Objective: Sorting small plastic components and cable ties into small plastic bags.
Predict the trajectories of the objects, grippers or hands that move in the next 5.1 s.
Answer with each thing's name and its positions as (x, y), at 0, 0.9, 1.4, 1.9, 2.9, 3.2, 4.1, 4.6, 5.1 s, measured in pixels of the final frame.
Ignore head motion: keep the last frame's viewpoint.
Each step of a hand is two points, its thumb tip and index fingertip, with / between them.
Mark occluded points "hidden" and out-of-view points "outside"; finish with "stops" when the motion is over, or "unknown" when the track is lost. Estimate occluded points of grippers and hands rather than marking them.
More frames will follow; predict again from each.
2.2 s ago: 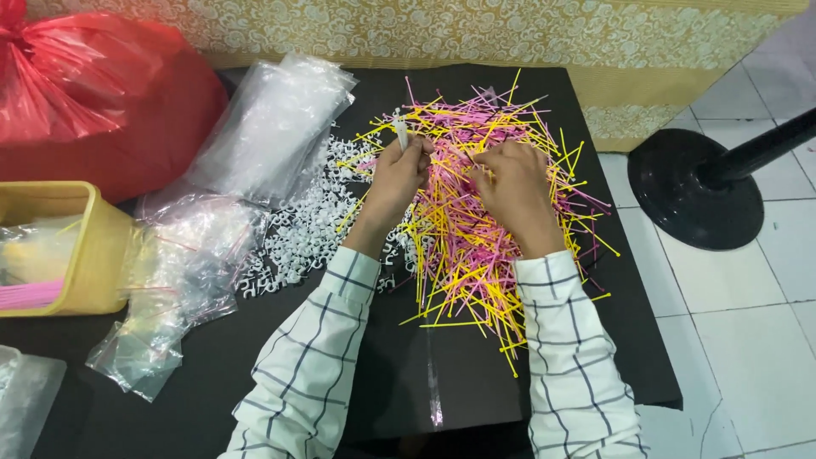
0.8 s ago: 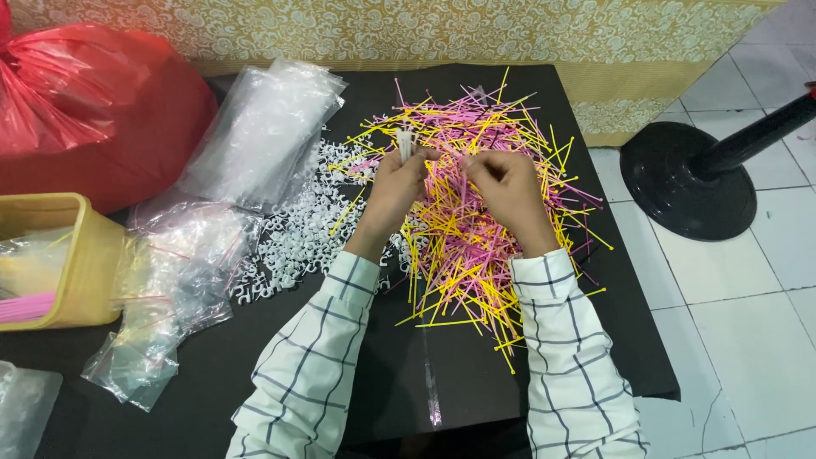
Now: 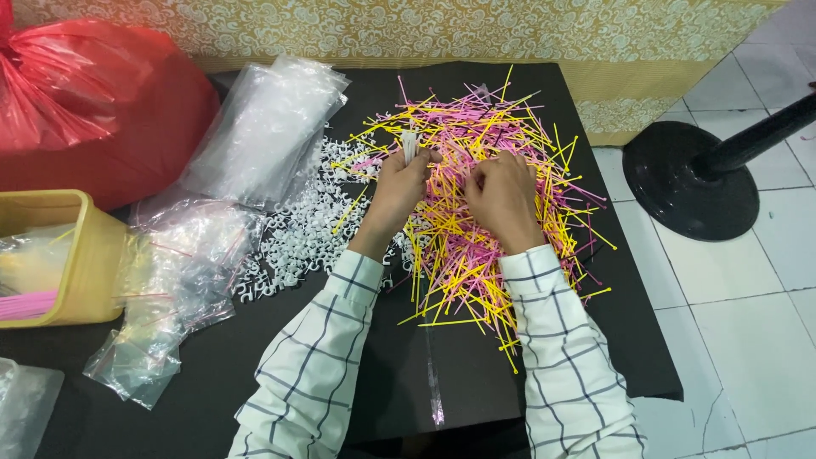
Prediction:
bundle of white cable ties: (409, 148) (422, 147) (452, 179) (433, 155) (452, 170) (447, 163) (417, 145) (418, 143) (433, 158)
left hand: (425, 153)/(442, 158) (437, 151)/(449, 163) (467, 179)/(474, 194) (444, 175)/(444, 170) (490, 187)/(491, 182) (492, 169)/(487, 173) (440, 142)/(450, 151) (434, 146)/(445, 155) (460, 166)/(462, 176)
right hand: (468, 184)/(473, 187) (471, 175)/(469, 179) (482, 149)/(458, 164) (466, 260)/(446, 252) (499, 208)/(491, 202) (492, 210)/(486, 210) (509, 204)/(515, 199) (469, 227)/(476, 224) (499, 199)/(502, 198)

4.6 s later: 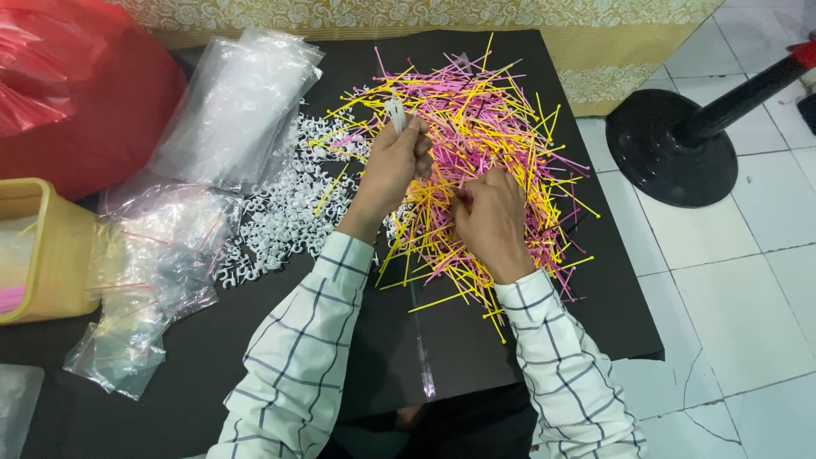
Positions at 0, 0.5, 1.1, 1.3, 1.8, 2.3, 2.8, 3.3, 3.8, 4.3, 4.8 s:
bundle of white cable ties: (396, 117) (413, 133) (420, 131) (417, 128) (439, 132) (411, 117) (380, 103) (390, 108) (391, 107) (425, 125) (369, 104)
left hand: (413, 120)/(426, 129) (442, 141)/(444, 151) (458, 134)/(469, 130) (452, 125)/(465, 130) (458, 140)/(475, 149) (432, 124)/(441, 136) (396, 102)/(411, 119) (405, 105)/(420, 124) (407, 107)/(426, 124) (442, 126)/(465, 133) (386, 103)/(404, 112)
right hand: (454, 204)/(461, 201) (483, 173)/(486, 172) (493, 169)/(486, 177) (485, 170)/(480, 177) (491, 160)/(487, 167) (480, 169)/(479, 178) (488, 219)/(481, 215) (481, 226)/(475, 215) (486, 198)/(485, 193) (490, 168)/(491, 171) (543, 153)/(540, 152)

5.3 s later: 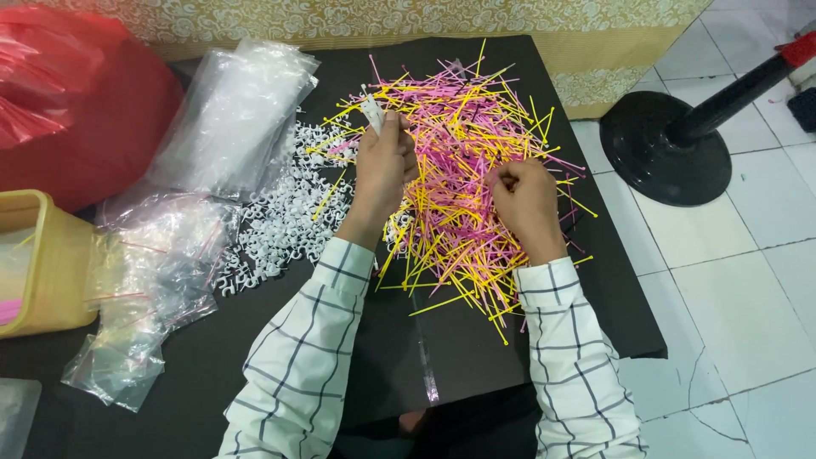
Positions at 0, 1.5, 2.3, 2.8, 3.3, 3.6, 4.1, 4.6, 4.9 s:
bundle of white cable ties: (375, 116) (410, 125) (405, 131) (425, 138) (391, 128) (389, 132) (401, 134) (416, 137) (409, 127)
left hand: (388, 111)/(407, 124) (429, 130)/(437, 142) (416, 135)/(429, 134) (456, 134)/(457, 148) (407, 125)/(423, 140) (401, 129)/(412, 134) (426, 132)/(429, 143) (455, 134)/(450, 146) (437, 132)/(445, 139)
right hand: (492, 183)/(489, 178) (487, 161)/(483, 162) (486, 170)/(486, 166) (470, 143)/(469, 135) (480, 116)/(490, 127) (442, 127)/(467, 149) (480, 147)/(478, 147) (459, 162)/(459, 162) (455, 172)/(452, 174)

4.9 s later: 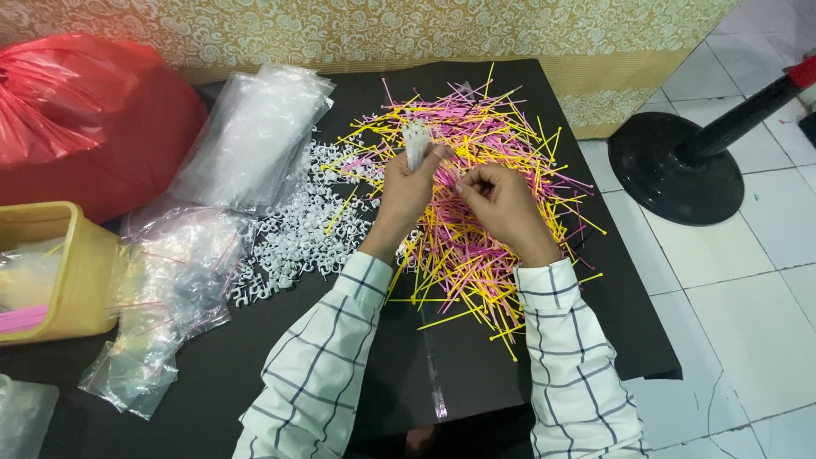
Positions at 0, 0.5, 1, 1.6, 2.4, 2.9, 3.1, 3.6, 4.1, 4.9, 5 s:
bundle of white cable ties: (416, 147) (361, 128) (372, 134) (379, 136) (418, 148) (401, 133) (399, 125) (460, 188) (452, 176) (467, 163) (479, 173)
left hand: (442, 152)/(450, 158) (379, 131)/(390, 132) (388, 139)/(397, 139) (396, 140)/(404, 144) (455, 152)/(450, 166) (424, 137)/(434, 147) (415, 136)/(428, 146) (479, 185)/(478, 199) (473, 163)/(472, 174) (492, 156)/(492, 178) (501, 172)/(497, 195)
right hand: (459, 189)/(456, 191) (464, 158)/(462, 151) (449, 155)/(452, 151) (464, 152)/(464, 146) (457, 171)/(452, 176) (467, 184)/(464, 183) (475, 154)/(478, 157) (542, 121)/(474, 119) (536, 131)/(492, 114) (561, 130)/(497, 109) (567, 127)/(465, 122)

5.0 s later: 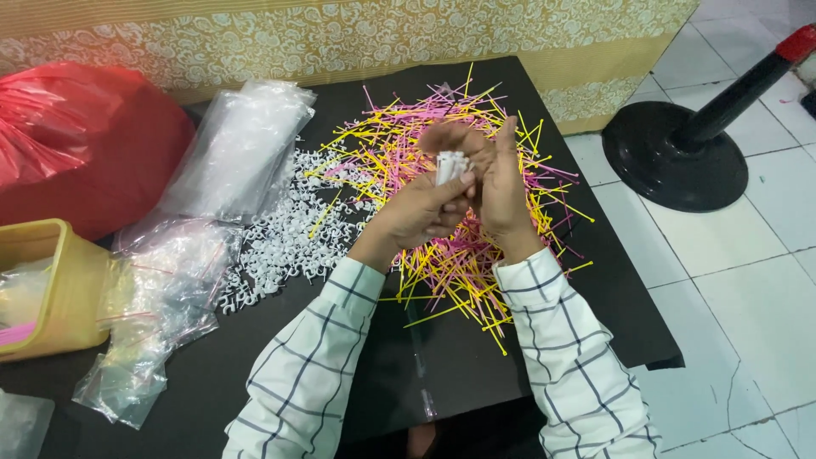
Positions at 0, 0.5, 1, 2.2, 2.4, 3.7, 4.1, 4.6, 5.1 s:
bundle of white cable ties: (449, 173) (404, 148) (364, 201) (309, 348) (303, 350) (298, 352) (297, 355) stops
left hand: (470, 171)/(469, 194) (424, 133)/(440, 154) (362, 179)/(385, 201) (288, 409)/(267, 366) (297, 416)/(276, 367) (324, 426)/(281, 362) (324, 423)/(258, 362) (318, 427)/(225, 374) (269, 414)/(224, 389)
right hand: (524, 121)/(430, 124) (464, 137)/(444, 129) (354, 237)/(352, 253) (290, 387)/(302, 356) (284, 394)/(287, 361) (282, 410)/(292, 371) (278, 412)/(291, 362) (289, 406)/(309, 352) (281, 398)/(315, 363)

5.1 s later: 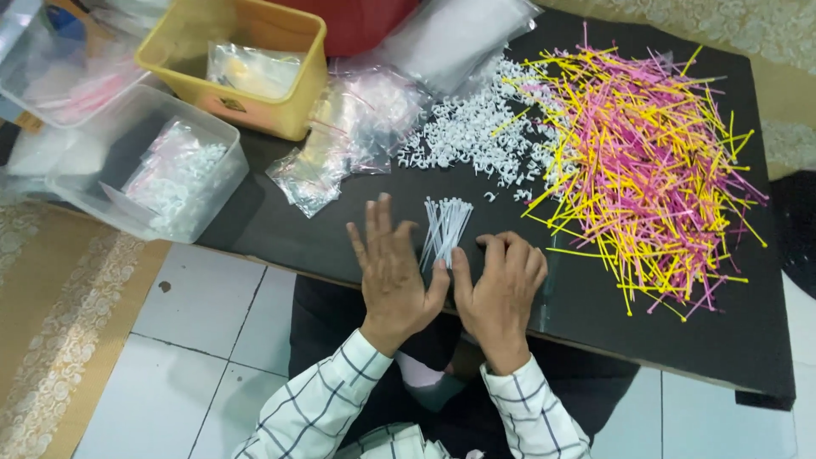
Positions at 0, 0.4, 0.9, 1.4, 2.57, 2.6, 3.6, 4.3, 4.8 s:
small clear plastic bag: hidden hidden hidden hidden (474, 30) (474, 31) (504, 159) (570, 83) (526, 119)
left hand: (442, 259)/(418, 220) (447, 258)/(422, 227) (448, 238)/(431, 203) (414, 72)/(419, 66) (438, 20)/(423, 33) (441, 32)/(426, 43) (537, 156)/(504, 107) (533, 131)/(523, 139) (498, 140)/(501, 137)
right hand: (454, 253)/(483, 241) (469, 248)/(508, 221) (478, 254)/(496, 241) (490, 253)/(504, 243) (492, 257)/(503, 248) (491, 257)/(503, 248) (544, 168)/(541, 169) (534, 152)/(561, 100) (488, 149)/(519, 116)

